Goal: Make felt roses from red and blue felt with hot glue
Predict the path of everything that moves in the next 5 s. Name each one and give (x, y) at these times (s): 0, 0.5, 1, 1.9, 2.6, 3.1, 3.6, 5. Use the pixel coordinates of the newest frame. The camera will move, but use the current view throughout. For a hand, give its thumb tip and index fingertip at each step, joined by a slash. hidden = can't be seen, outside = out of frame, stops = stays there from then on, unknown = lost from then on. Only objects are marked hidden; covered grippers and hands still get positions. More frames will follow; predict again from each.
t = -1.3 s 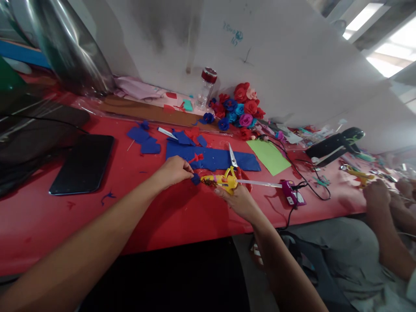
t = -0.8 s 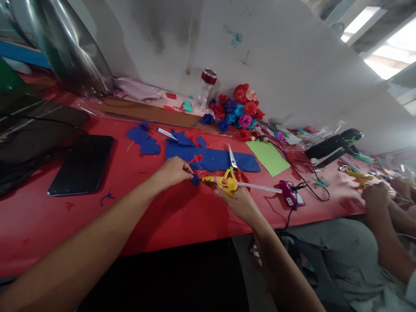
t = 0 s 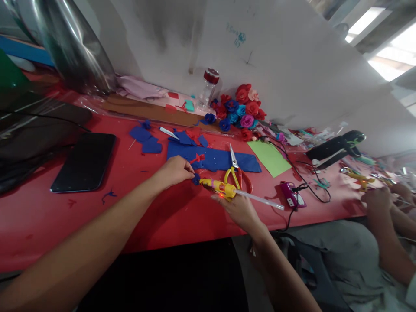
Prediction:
yellow hot glue gun: (222, 188) (263, 181) (264, 178) (266, 174) stops
small red and blue felt rose: (199, 159) (199, 160) (192, 149) (190, 138) (198, 141) (199, 145) (200, 143) (195, 142)
left hand: (192, 176)/(194, 178) (193, 176)/(193, 178) (191, 162)/(192, 163) (189, 146)/(188, 149) (201, 147)/(195, 159) (203, 150)/(196, 161) (203, 150)/(195, 160) (196, 149)/(189, 148)
right hand: (212, 195)/(213, 195) (249, 184)/(248, 185) unknown

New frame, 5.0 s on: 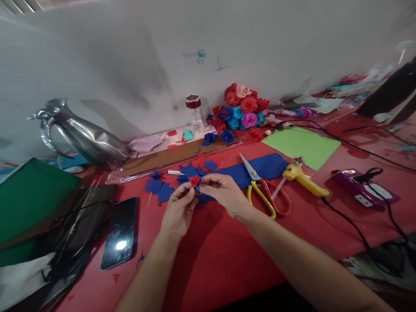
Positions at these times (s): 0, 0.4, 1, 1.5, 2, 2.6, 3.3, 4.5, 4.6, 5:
small red and blue felt rose: (194, 182) (196, 180) (200, 178) (202, 179) (199, 178) (204, 180) (198, 177) (197, 180) (197, 182) (192, 180)
right hand: (195, 189)/(197, 185) (194, 187)/(198, 184) (199, 186)/(201, 182) (200, 187)/(201, 183) (199, 187)/(202, 183) (200, 186)/(203, 182) (196, 186)/(198, 189) (199, 189)/(198, 196) (199, 189)/(197, 195) (197, 196)/(190, 194)

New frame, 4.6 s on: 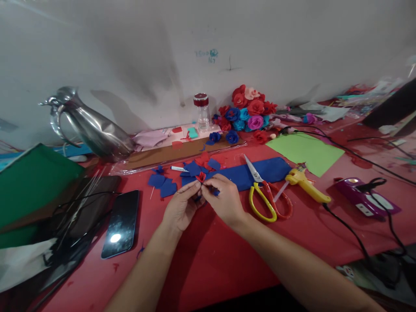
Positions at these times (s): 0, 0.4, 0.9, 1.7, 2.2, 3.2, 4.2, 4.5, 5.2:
right hand: (203, 186)/(200, 192) (200, 193)/(194, 190) (206, 182)/(201, 185) (202, 186)/(202, 184) (203, 182)/(204, 180) (206, 184)/(205, 183) (208, 184)/(207, 185) (208, 182)/(207, 180) (206, 183)/(206, 183)

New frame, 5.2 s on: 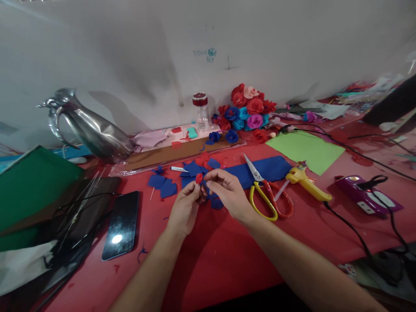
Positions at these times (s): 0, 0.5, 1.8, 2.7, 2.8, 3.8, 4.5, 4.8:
small red and blue felt rose: (200, 179) (200, 179) (202, 180) (200, 179) (201, 179) (203, 187) stops

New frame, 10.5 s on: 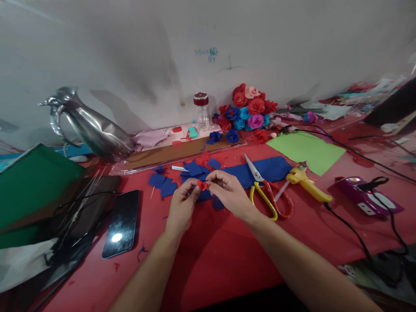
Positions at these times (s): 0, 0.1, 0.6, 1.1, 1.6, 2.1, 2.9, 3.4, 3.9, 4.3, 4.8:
right hand: (204, 185)/(208, 187) (205, 184)/(208, 186) (206, 182)/(207, 186) (208, 183)/(206, 185) (209, 185)/(206, 185) (207, 183)/(205, 186) (209, 173)/(210, 184) (208, 185)/(208, 190) (202, 186)/(202, 187) stops

